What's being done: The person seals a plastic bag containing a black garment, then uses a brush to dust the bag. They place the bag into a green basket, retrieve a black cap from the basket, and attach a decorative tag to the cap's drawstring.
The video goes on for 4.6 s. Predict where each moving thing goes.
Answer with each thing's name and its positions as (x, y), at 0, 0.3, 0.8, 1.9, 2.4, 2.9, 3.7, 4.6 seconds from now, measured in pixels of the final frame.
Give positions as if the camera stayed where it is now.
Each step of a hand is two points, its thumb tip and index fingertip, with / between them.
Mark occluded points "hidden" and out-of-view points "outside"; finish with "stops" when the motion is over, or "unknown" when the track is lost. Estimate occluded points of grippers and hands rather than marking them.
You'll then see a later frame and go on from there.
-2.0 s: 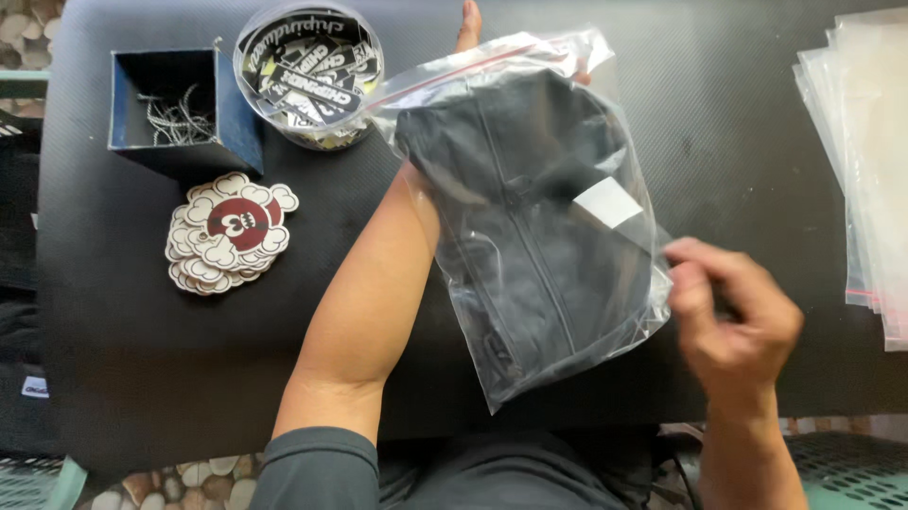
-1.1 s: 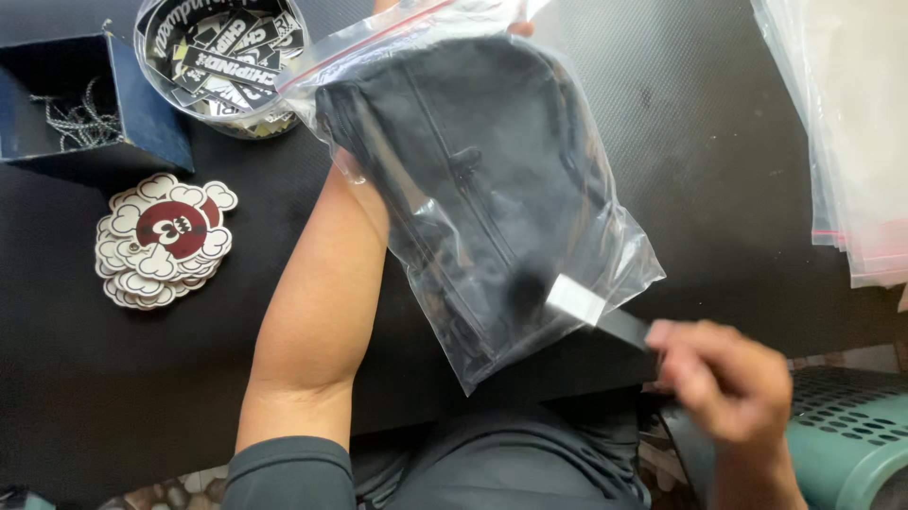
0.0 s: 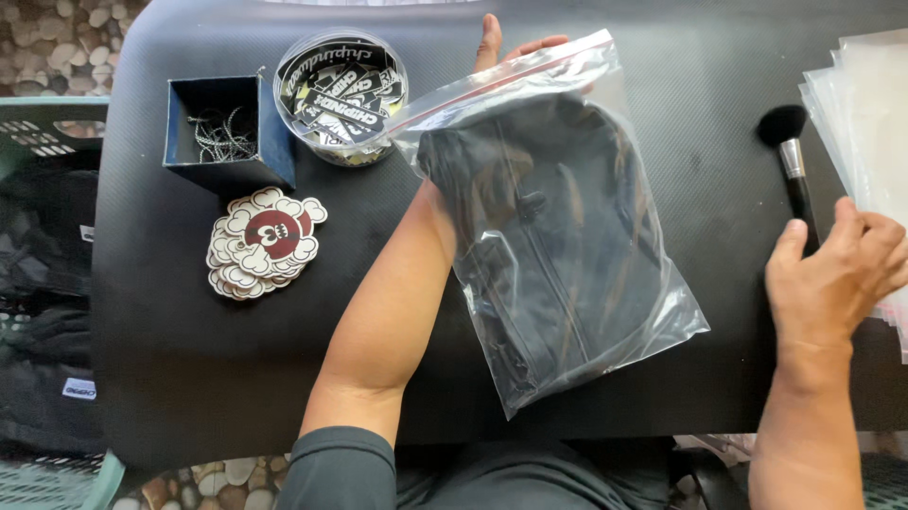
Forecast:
black pouch in clear zip bag: (546, 227) (545, 222) (617, 220) (598, 216) (717, 257) outside outside outside
left hand: (487, 17)/(565, 43) (495, 15)/(578, 43) (505, 32)/(566, 71) (524, 65)/(535, 43) unknown
right hand: (796, 225)/(831, 204) (668, 216)/(697, 159) (724, 228)/(735, 209) (706, 203)/(693, 188) (769, 280)/(783, 245) outside outside outside

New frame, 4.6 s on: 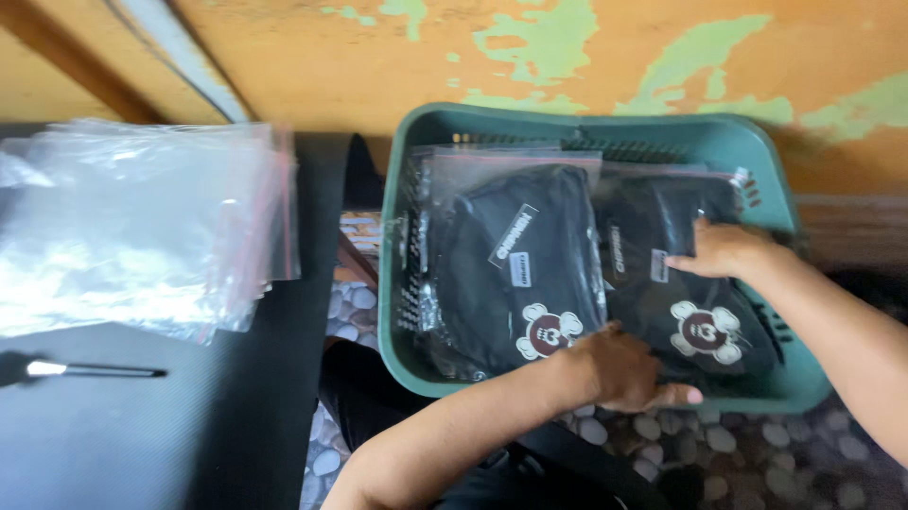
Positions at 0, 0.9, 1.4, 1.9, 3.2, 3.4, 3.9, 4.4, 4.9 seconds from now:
left hand: (699, 401)/(644, 385) (312, 508)/(307, 478) outside outside outside outside outside outside outside
right hand: (662, 261)/(698, 234) (249, 328)/(242, 299) outside outside outside outside outside outside outside

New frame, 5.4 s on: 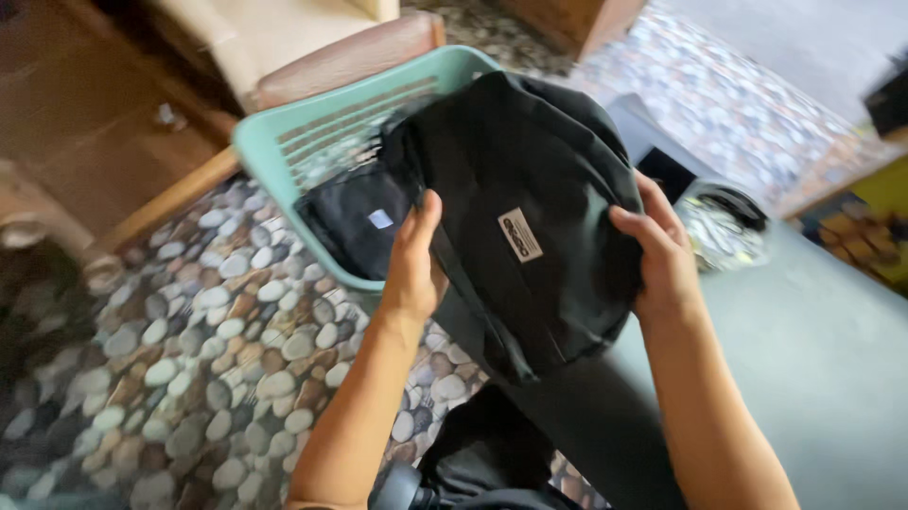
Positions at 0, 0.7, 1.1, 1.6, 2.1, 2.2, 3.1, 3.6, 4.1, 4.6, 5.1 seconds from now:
black pouch with white label: (525, 227) (788, 415) (780, 402) stops
thin tag string: hidden hidden hidden hidden hidden hidden (699, 165) (751, 119) (808, 217) (867, 316) outside
left hand: (428, 200)/(454, 181) (718, 361)/(703, 331) (738, 407)/(763, 367) (749, 387)/(766, 349) (749, 385)/(767, 349) (750, 384)/(768, 348) (751, 385)/(766, 345) (756, 382)/(769, 345) (755, 392)/(776, 350) (734, 399)/(751, 330) (753, 394)/(774, 349)
right hand: (622, 215)/(617, 165) outside (849, 504)/(899, 488) (870, 502)/outside (878, 504)/(906, 495) (891, 497)/outside (718, 161)/(707, 164) (798, 111)/(792, 105) outside outside (794, 396)/(819, 372)

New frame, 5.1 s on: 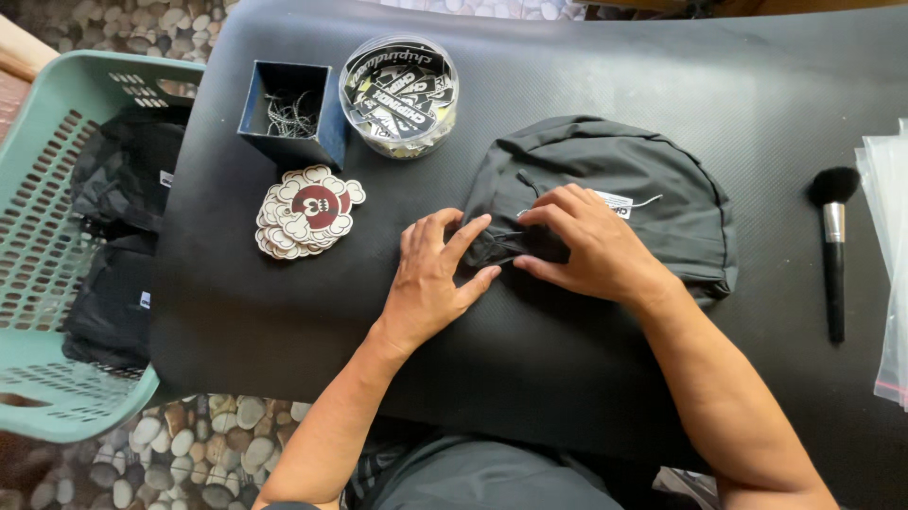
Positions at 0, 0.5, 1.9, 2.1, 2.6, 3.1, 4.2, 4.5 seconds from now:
thin tag string: (624, 207) (598, 209) (567, 222) (568, 223) (570, 229) (574, 226) (568, 231) (565, 232)
left hand: (496, 272)/(486, 218) (500, 276)/(483, 224) (476, 230)/(479, 228) (470, 231)/(470, 233) (483, 231)/(476, 233) (482, 213)/(467, 232) (487, 226)/(472, 228) (481, 229)/(474, 229)
right hand: (517, 257)/(524, 220) (513, 222)/(518, 217) (494, 246)/(498, 229) (489, 252)/(496, 241) (491, 247)/(493, 239) (489, 246)/(492, 236) (489, 230)/(497, 231) (487, 229)/(494, 231)

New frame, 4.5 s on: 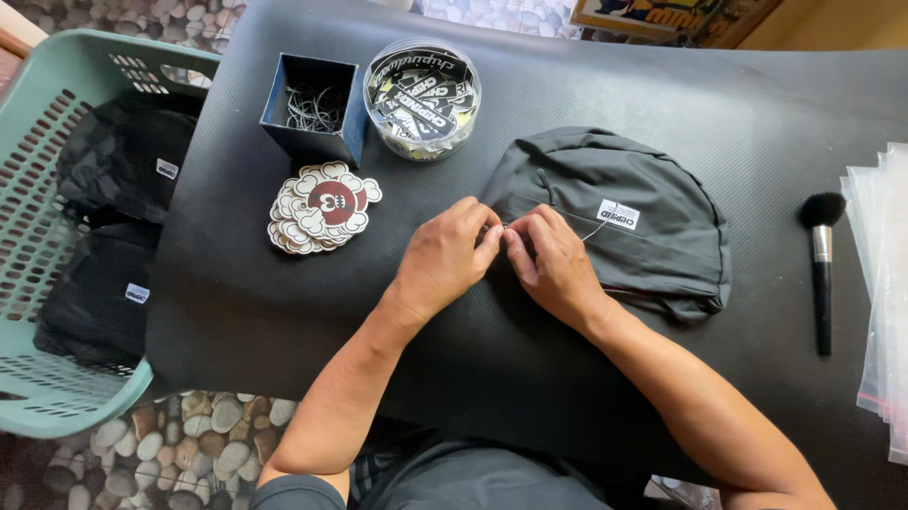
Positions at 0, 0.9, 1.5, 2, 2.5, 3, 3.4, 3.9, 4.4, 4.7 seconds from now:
thin tag string: (583, 238) (561, 231) (552, 226) (545, 228) (542, 232) (564, 230) stops
left hand: (500, 232)/(492, 231) (483, 226)/(482, 226) (479, 221)/(482, 223) stops
right hand: (506, 232)/(512, 234) (514, 229)/(512, 219) (507, 227)/(506, 212) (506, 231)/(503, 212) stops

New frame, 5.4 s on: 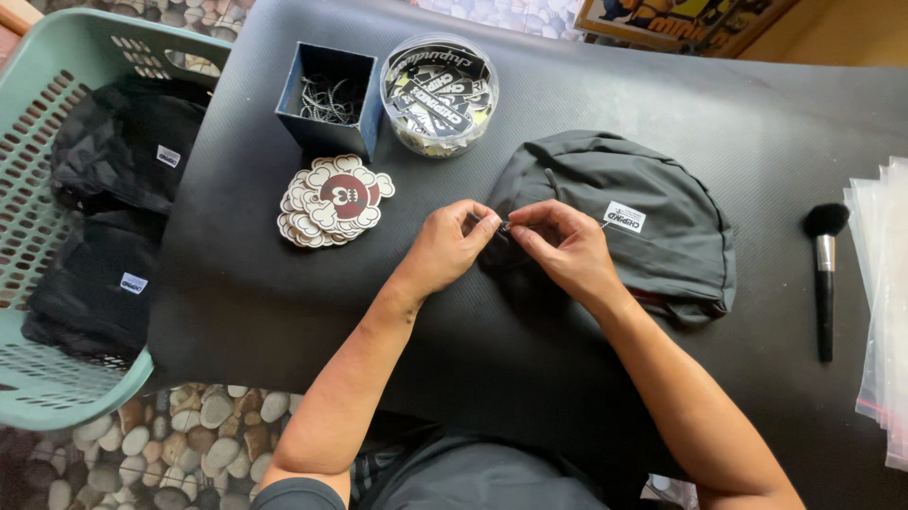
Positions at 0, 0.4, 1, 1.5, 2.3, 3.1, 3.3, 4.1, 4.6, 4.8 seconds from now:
left hand: (491, 220)/(495, 221) (491, 221)/(494, 223) (492, 220)/(489, 223) (491, 220)/(492, 224) (492, 220)/(493, 224) (492, 220)/(493, 224) (493, 222)/(493, 223) (504, 244)/(493, 234) stops
right hand: (511, 230)/(511, 214) (515, 235)/(511, 221) (518, 233)/(517, 223) (513, 233)/(515, 223) (509, 236)/(512, 228) stops

